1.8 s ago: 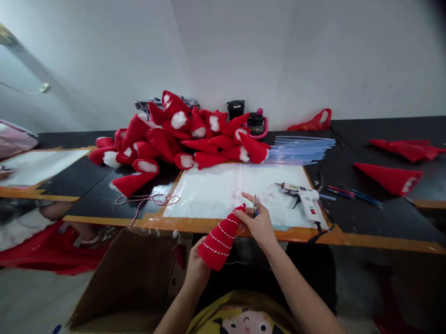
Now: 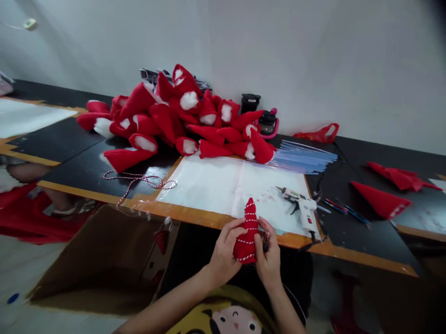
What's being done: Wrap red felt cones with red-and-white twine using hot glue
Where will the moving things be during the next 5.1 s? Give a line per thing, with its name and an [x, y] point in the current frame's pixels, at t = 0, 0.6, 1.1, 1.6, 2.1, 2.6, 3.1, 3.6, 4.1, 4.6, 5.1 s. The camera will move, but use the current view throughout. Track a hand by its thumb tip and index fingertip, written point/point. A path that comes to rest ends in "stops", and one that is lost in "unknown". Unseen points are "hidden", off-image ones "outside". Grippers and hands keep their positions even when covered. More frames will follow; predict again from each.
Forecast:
red felt cone wrapped in twine: [247, 235] [243, 234] [240, 231] [240, 231] [240, 233] [244, 219] [251, 220] [251, 216] stops
white hot glue gun: [305, 208] [305, 208] [305, 208] [305, 208] [305, 208] [306, 207] [310, 247] [301, 269] [299, 267] [294, 265] [311, 281]
small thread snips: [265, 240] [261, 238] [258, 245] [262, 236] [267, 226] hidden hidden hidden hidden hidden hidden
red-and-white twine strand: [296, 301] [297, 298] [298, 301] [289, 292] [280, 284] [271, 276] [275, 280] [267, 272] [266, 271] [265, 270] [274, 279]
left hand: [245, 246]/[247, 233] [245, 242]/[246, 226] [235, 237]/[239, 225] [235, 235]/[241, 220] [236, 238]/[237, 220] [232, 228]/[240, 221] [241, 234]/[252, 227] [243, 234]/[252, 229] [243, 234]/[253, 229] [244, 234]/[253, 230] [246, 233]/[258, 229]
right hand: [257, 235]/[260, 219] [253, 231]/[252, 218] [241, 247]/[249, 222] [240, 244]/[247, 214] [254, 222]/[256, 204] [299, 214]/[313, 211] [300, 271]/[299, 254] [287, 280]/[285, 277] [285, 277]/[282, 276] [283, 278]/[281, 271] [295, 291]/[294, 280]

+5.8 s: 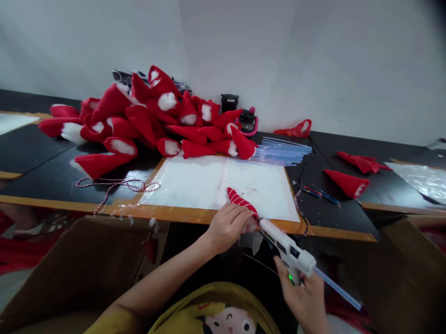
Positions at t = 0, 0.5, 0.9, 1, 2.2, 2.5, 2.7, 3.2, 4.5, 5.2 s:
red felt cone wrapped in twine: [242, 205] [244, 206] [244, 208] [244, 209] [238, 209] [237, 212] [237, 213] [237, 213] [236, 212] [239, 210]
white hot glue gun: [288, 250] [307, 231] [294, 200] stops
small thread snips: hidden hidden hidden [323, 212] hidden hidden hidden [257, 250] [264, 220] [267, 217]
red-and-white twine strand: [261, 263] [270, 269] [271, 269] [273, 270] [246, 259] [247, 259] [245, 262] [237, 260] [253, 278] [254, 268]
left hand: [248, 219]/[255, 214] [246, 216]/[253, 212] [247, 230]/[244, 223] [248, 232]/[243, 224] [235, 232]/[235, 228] [233, 239]/[239, 237] [231, 239]/[237, 239] [221, 243]/[225, 239] [237, 223]/[239, 222] [240, 218]/[243, 218]
right hand: [277, 261]/[280, 253] [294, 238]/[292, 242] [305, 201]/[301, 207] [315, 209]/[310, 211] [247, 235]/[248, 240] [243, 234]/[245, 242] [239, 236]/[244, 247] [242, 245]/[246, 249] [249, 220]/[246, 215] [252, 217]/[259, 207]

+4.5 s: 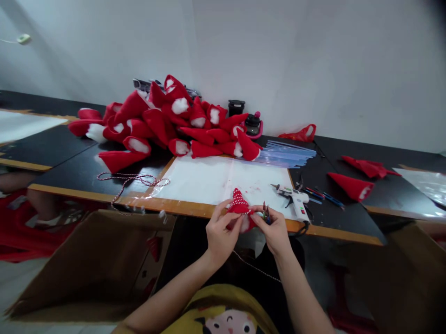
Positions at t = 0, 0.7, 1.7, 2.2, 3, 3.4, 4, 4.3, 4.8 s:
red felt cone wrapped in twine: [240, 206] [243, 205] [239, 210] [239, 211] [239, 211] [124, 256] hidden hidden hidden
stuffed red felt cone: [121, 161] [121, 161] [121, 161] [121, 161] [121, 161] [121, 161] [121, 161] [112, 160] [220, 205]
small thread snips: [266, 214] [268, 212] [263, 232] [266, 240] [284, 273] [293, 234] [314, 222] [325, 216] [269, 216]
red-and-white twine strand: [254, 267] [255, 258] [253, 264] [255, 269] [234, 269] [187, 296] [188, 245] [190, 251] [220, 265]
left hand: [240, 216]/[242, 216] [243, 212]/[246, 212] [230, 220]/[227, 214] [225, 228]/[221, 216] [222, 239]/[227, 233] [105, 259]/[104, 253] [100, 159]/[69, 156] [119, 165]/[99, 165] [224, 207]/[217, 192]
right hand: [251, 214]/[249, 210] [254, 210]/[262, 202] [261, 234]/[267, 215] [265, 238]/[270, 217] [269, 271]/[257, 269] [276, 232]/[281, 244] unknown

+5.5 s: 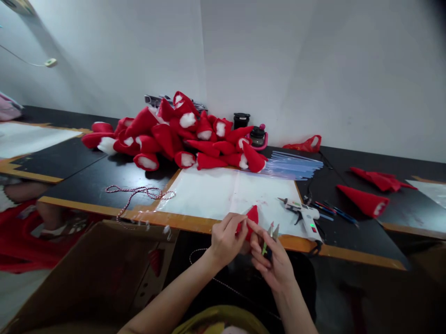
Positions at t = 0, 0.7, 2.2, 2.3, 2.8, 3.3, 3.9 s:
stuffed red felt cone: [248, 223] [244, 232] [243, 217] [244, 217] [245, 216] [247, 236] [245, 247]
white hot glue gun: [307, 215] [307, 215] [292, 247] [293, 247] [289, 244] [308, 243] [304, 243]
small thread snips: [270, 239] [262, 213] hidden hidden hidden [329, 276] [325, 275]
red-and-white twine strand: [223, 284] [206, 274] [195, 263] [195, 263] [194, 262] [225, 291] [225, 290]
left hand: [244, 222]/[247, 220] [218, 206]/[219, 206] [247, 223]/[239, 213] [247, 224]/[239, 213] [247, 223]/[240, 213] [246, 224]/[246, 217] [243, 229]/[247, 223]
right hand: [263, 231]/[249, 223] [249, 219]/[265, 206] [278, 252]/[279, 247] [276, 252]/[276, 247] [274, 249]/[275, 242] [295, 250]/[289, 250] [293, 252]/[288, 253]

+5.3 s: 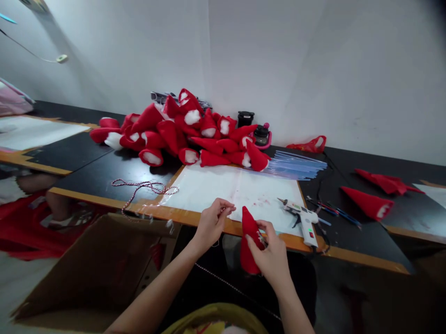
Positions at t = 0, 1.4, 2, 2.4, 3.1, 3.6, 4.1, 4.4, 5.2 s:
stuffed red felt cone: [249, 241] [252, 249] [255, 259] [277, 279] [267, 260] [261, 238] [260, 217] [302, 219] [332, 286]
small thread snips: [263, 238] [264, 249] [278, 251] [292, 248] [290, 245] [295, 230] [342, 226] [358, 236] outside
red-and-white twine strand: [213, 273] [245, 219] [257, 218] [264, 224] [270, 220] [274, 228] [304, 215] [338, 263] [361, 274]
left hand: [230, 207]/[230, 206] [250, 220]/[250, 206] [250, 220]/[257, 216] [260, 228]/[265, 225] [269, 250]/[268, 223] [262, 245]/[268, 225] [285, 237]/[291, 242] [336, 285]/[334, 284] [347, 243]/[339, 250]
right hand: [251, 235]/[254, 224] [257, 243]/[261, 216] [261, 243]/[268, 219] [285, 248]/[275, 225] [275, 240]/[276, 217] [274, 243]/[267, 220] [300, 225]/[306, 208] [328, 229]/[334, 220] [401, 324]/[387, 292]

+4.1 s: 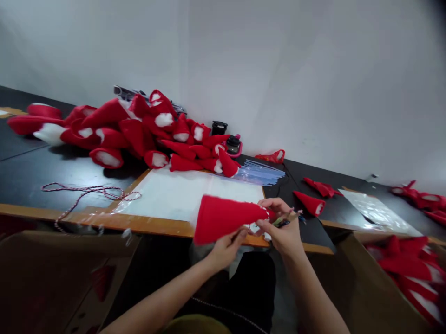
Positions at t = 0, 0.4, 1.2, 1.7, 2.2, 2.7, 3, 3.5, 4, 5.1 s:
stuffed red felt cone: [226, 218] [261, 218] [281, 270] [329, 242] [316, 273] [306, 257] [303, 253] [298, 267] [356, 254] [340, 263]
small thread snips: [284, 218] [298, 227] [356, 288] [392, 288] [377, 310] [358, 295] [350, 287] [350, 296] [442, 327] [431, 322]
red-and-white twine strand: [261, 213] [284, 249] [299, 256] [324, 289] [320, 264] [311, 251] [319, 294] [315, 255] [320, 279] hidden
left hand: [247, 235]/[252, 239] [281, 266]/[281, 267] [291, 233]/[287, 240] [302, 316]/[303, 324] [302, 234]/[297, 239] [292, 237]/[293, 241] [298, 304]/[296, 312] [298, 228]/[296, 231] [305, 305]/[299, 315] unknown
right hand: [257, 221]/[262, 207] [279, 224]/[283, 217] [320, 287]/[314, 266] [358, 268]/[360, 258] [350, 296]/[353, 280] [336, 285]/[331, 269] [330, 276]/[324, 258] [335, 293]/[323, 272] [399, 293]/[400, 279] [387, 300]/[383, 283]

